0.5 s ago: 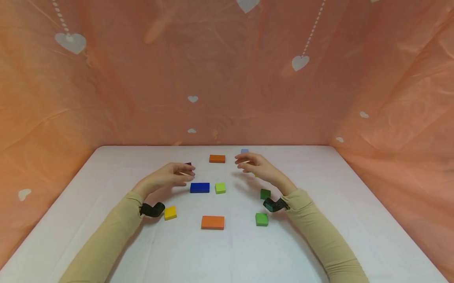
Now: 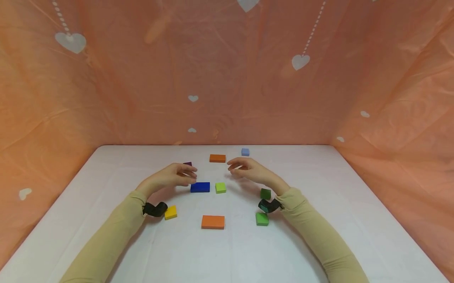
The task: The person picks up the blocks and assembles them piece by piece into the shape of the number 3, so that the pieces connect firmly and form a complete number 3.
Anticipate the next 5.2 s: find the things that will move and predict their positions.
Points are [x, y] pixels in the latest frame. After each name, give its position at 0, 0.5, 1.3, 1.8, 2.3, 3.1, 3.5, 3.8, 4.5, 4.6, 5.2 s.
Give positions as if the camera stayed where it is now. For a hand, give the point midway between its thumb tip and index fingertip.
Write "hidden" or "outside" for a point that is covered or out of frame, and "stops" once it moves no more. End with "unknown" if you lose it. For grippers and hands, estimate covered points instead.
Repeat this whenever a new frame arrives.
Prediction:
left hand: [193, 177] [195, 181] [193, 184] [193, 184] [195, 185] [198, 184] stops
right hand: [227, 169] [222, 177] [220, 186] [219, 188] [221, 187] stops

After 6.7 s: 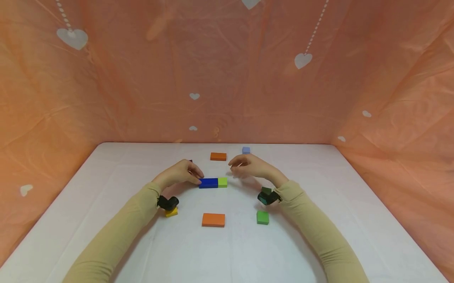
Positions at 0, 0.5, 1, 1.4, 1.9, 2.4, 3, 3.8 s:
yellow square block: [261, 170] [261, 170] [261, 170] [261, 170] [261, 170] [260, 171] [256, 170] [242, 172]
right hand: [228, 168] [245, 158] [263, 160] [265, 166] [262, 169] [261, 170] [256, 172] [241, 172]

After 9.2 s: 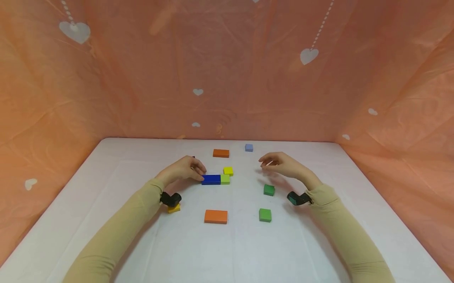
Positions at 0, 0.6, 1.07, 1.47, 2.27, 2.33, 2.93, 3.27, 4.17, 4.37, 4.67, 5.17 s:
dark green square block: [269, 190] [269, 190] [269, 190] [269, 190] [269, 189] [269, 189] [268, 189] [262, 189] [243, 190] [241, 190] [238, 190] [235, 190]
right hand: [259, 166] [277, 175] [273, 185] [272, 187] [271, 189] [271, 189] [268, 190] [261, 191] [242, 191] [239, 191] [236, 191] [234, 191]

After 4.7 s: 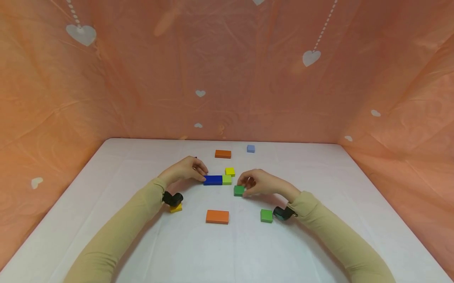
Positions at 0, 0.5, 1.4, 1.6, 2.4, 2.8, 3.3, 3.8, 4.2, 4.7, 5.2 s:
right hand: [237, 192] [235, 192] [233, 190] [233, 190] [233, 189] [232, 189] [237, 184] [254, 188] [259, 198] [261, 209] [264, 214]

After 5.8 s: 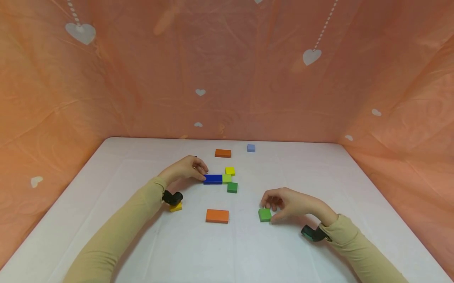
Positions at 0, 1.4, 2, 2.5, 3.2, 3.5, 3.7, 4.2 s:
green square block: [265, 215] [246, 206] [242, 203] [239, 201] [236, 199] stops
right hand: [265, 215] [245, 207] [241, 206] [238, 204] [235, 202] stops

